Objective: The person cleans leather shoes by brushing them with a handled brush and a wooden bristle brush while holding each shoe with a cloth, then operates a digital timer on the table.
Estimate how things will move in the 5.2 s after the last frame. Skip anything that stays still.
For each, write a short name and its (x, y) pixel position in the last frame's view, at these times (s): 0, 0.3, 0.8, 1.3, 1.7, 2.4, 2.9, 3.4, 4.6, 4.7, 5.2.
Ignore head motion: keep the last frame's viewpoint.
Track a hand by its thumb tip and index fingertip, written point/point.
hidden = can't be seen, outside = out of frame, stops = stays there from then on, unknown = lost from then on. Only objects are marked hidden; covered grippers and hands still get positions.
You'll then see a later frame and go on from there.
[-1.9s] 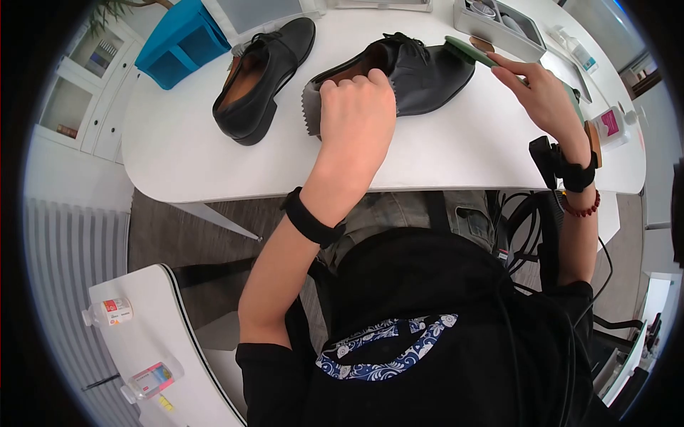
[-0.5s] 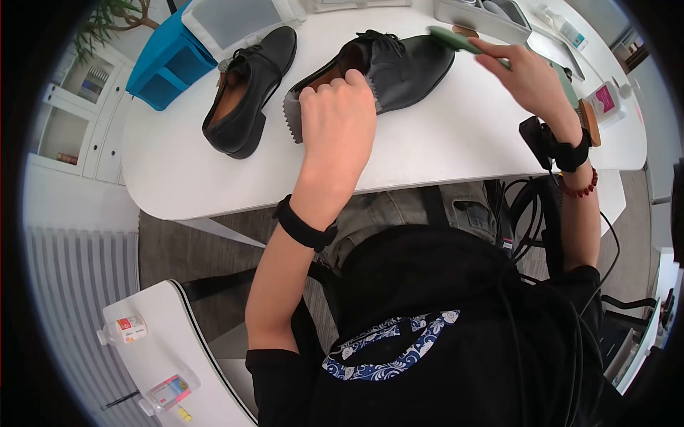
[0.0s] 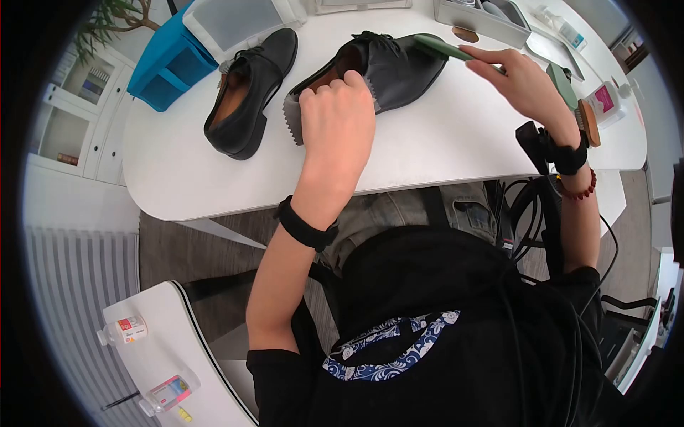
green long-handled brush: (457, 53) (446, 58) (444, 56) (451, 57) (473, 52) (442, 57) (445, 53) (442, 50) (452, 46) (458, 44) (458, 43)
gray cloth with zigzag edges: (293, 117) (291, 118) (291, 117) (292, 118) (293, 116) (289, 115) (355, 100) (356, 94) stops
left hand: (349, 99)/(350, 102) (357, 96)/(348, 100) (348, 99)/(348, 100) (347, 98)/(349, 101) (347, 98)/(349, 100) (365, 95)/(346, 99) (345, 95)/(345, 89) (338, 95)/(337, 90) (351, 89)/(336, 93) (351, 91)/(336, 92) (344, 93)/(335, 93)
right hand: (470, 62)/(465, 49) (465, 69)/(456, 55) (460, 70)/(452, 53) (471, 71)/(461, 51) (483, 68)/(476, 54) (461, 67)/(453, 50) (461, 66)/(453, 50) (455, 64)/(446, 41) (462, 61)/(457, 43) stops

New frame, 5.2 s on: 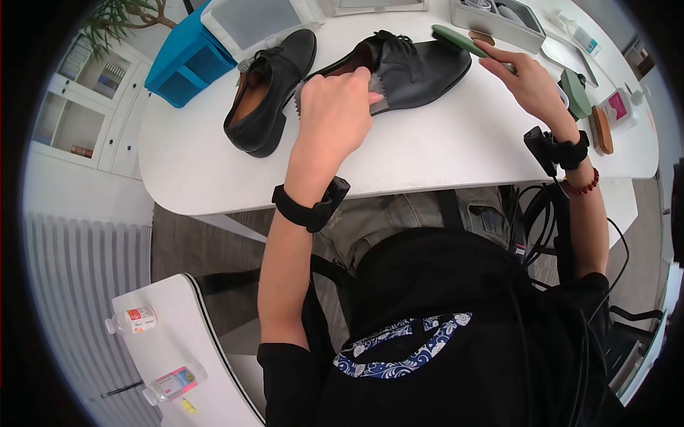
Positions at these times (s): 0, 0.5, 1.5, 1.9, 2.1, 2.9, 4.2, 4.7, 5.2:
black leather shoe: (387, 75) (387, 74) (387, 74) (388, 74) (388, 74) (408, 90) (399, 89) (403, 87) (407, 81)
green long-handled brush: (474, 48) (470, 50) (477, 48) (468, 52) (462, 55) (450, 50) (464, 62) (459, 61) (484, 65)
gray cloth with zigzag edges: (376, 92) (377, 91) (376, 91) (376, 91) (376, 90) (369, 114) (382, 100) (388, 100) (397, 104)
left hand: (364, 94)/(355, 95) (365, 94)/(356, 94) (364, 93)/(356, 94) (355, 95)/(355, 92) (356, 95)/(356, 93) (383, 74)/(390, 91) (390, 86)/(362, 97) (388, 93)/(369, 95) (389, 106)/(377, 107)
right hand: (482, 63)/(477, 47) (481, 63)/(477, 49) (484, 61)/(482, 48) (479, 66)/(472, 49) (475, 69)/(467, 52) (465, 69)/(455, 50) (484, 74)/(473, 60) (473, 73)/(463, 53) (494, 73)/(485, 54)

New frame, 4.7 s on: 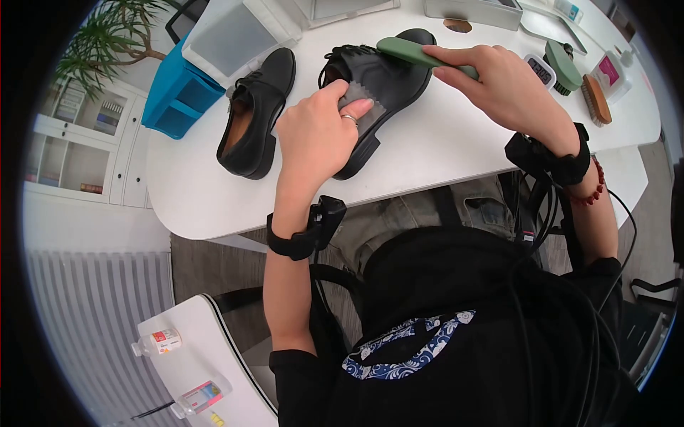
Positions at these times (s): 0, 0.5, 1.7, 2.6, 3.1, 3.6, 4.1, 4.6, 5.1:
black leather shoe: (374, 94) (378, 87) (379, 79) (386, 85) (405, 115) (419, 104) (425, 102) (414, 110) (413, 108)
green long-handled brush: (425, 57) (454, 55) (429, 44) (455, 54) (413, 62) (422, 84) (452, 74) (441, 92) (419, 101)
gray cloth with zigzag edges: (361, 110) (372, 112) (388, 112) (316, 132) (386, 180) (390, 163) (395, 161) (385, 171) (383, 170)
left hand: (359, 103)/(342, 108) (365, 115)/(352, 118) (380, 113)/(368, 116) (383, 108)/(375, 107) (424, 142)/(423, 142) (433, 147)/(433, 147) (426, 146)/(428, 142) (420, 157)/(424, 152) (425, 149)/(424, 152)
right hand: (441, 66)/(429, 47) (464, 61)/(453, 43) (446, 60)/(442, 47) (470, 65)/(463, 47) (445, 80)/(431, 56) (453, 111)/(434, 78) (491, 109)/(474, 73) (475, 120)/(451, 86) (459, 123)/(436, 87)

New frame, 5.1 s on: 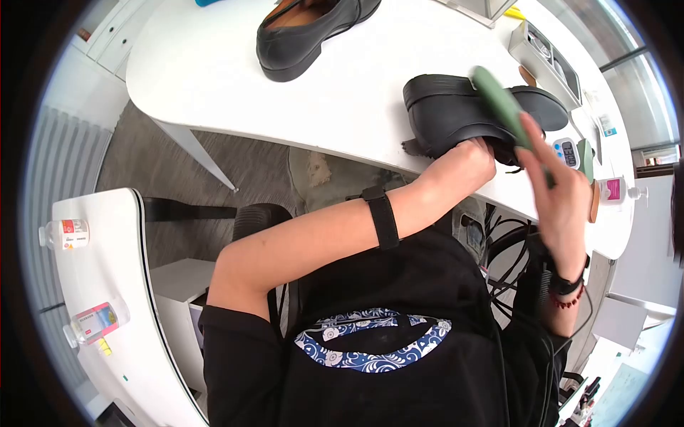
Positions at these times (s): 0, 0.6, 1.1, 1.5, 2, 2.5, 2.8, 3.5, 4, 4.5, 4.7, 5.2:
black leather shoe: (478, 114) (484, 117) (492, 114) (476, 111) (481, 116) (481, 117) (486, 112) (505, 113) (502, 118) (478, 117) (494, 110) (494, 109)
green long-handled brush: (510, 117) (526, 130) (467, 117) (511, 123) (561, 128) (546, 125) (493, 117) (496, 128) (495, 133) (517, 120) (512, 127) (510, 117)
right hand: (529, 156)/(531, 119) (538, 166)/(541, 130) (499, 163)/(494, 120) (528, 162)/(529, 124) (569, 164)/(572, 135) (555, 159)/(558, 127) (510, 155)/(509, 114) (513, 160)/(513, 124) (512, 169)/(511, 134) (532, 148)/(532, 113) (535, 154)/(532, 117) (523, 152)/(521, 116)

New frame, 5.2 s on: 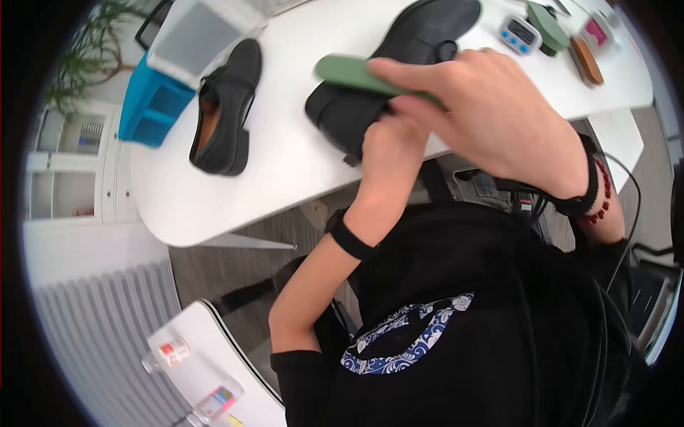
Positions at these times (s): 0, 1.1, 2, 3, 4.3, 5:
black leather shoe: (390, 66) (319, 83) (344, 65) (328, 50) stops
green long-handled brush: (376, 78) (371, 54) outside (461, 32) stops
gray cloth with zigzag edges: (352, 160) (286, 114) (330, 88) (301, 97) stops
left hand: (399, 121)/(401, 123) (288, 63)/(306, 70) (330, 83)/(309, 92) unknown
right hand: (415, 98)/(385, 66) (396, 65)/(372, 36) (433, 5)/outside (477, 26)/outside unknown

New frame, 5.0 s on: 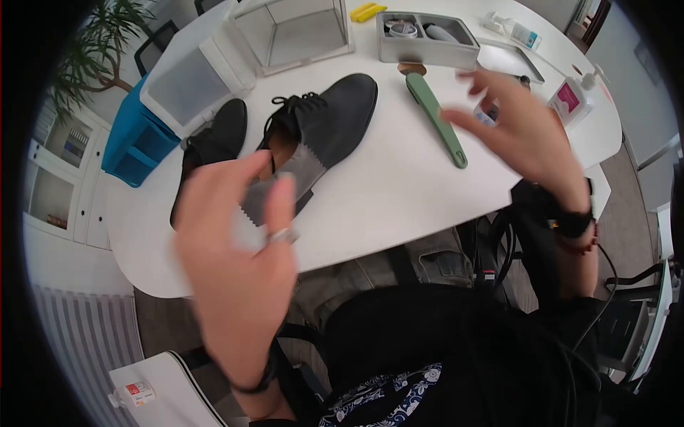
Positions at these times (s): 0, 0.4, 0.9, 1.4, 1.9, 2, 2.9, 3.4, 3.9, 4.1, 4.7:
black leather shoe: (313, 139) (317, 137) (336, 154) (335, 153) (340, 149) (340, 147) (344, 149) (322, 128) (288, 107) stops
green long-handled brush: (436, 117) (432, 110) (409, 106) (409, 117) (398, 123) (403, 115) (422, 132) (433, 107) (433, 113) (438, 109) (424, 127)
gray cloth with zigzag edges: (291, 181) (304, 170) (316, 184) (318, 185) (320, 183) (321, 183) (322, 185) (309, 162) (259, 113) (176, 126) (217, 235)
left hand: (263, 204)/(243, 173) (302, 176)/(289, 169) (317, 188)/(301, 181) (318, 187)/(306, 183) (319, 185)/(305, 182) (320, 185)/(305, 182) (321, 185)/(308, 178) (311, 159)/(294, 158) (245, 77)/(241, 99) (143, 117)/(171, 95) (195, 191)/(230, 196)
right hand: (462, 113)/(477, 87) (436, 132)/(448, 118) (420, 128)/(421, 98) (426, 131)/(419, 108) (416, 142)/(413, 129) (421, 130)/(417, 116) (434, 153)/(433, 128) (444, 121)/(446, 118) (450, 126)/(441, 110) (456, 122)/(452, 119) (443, 138)/(435, 117)

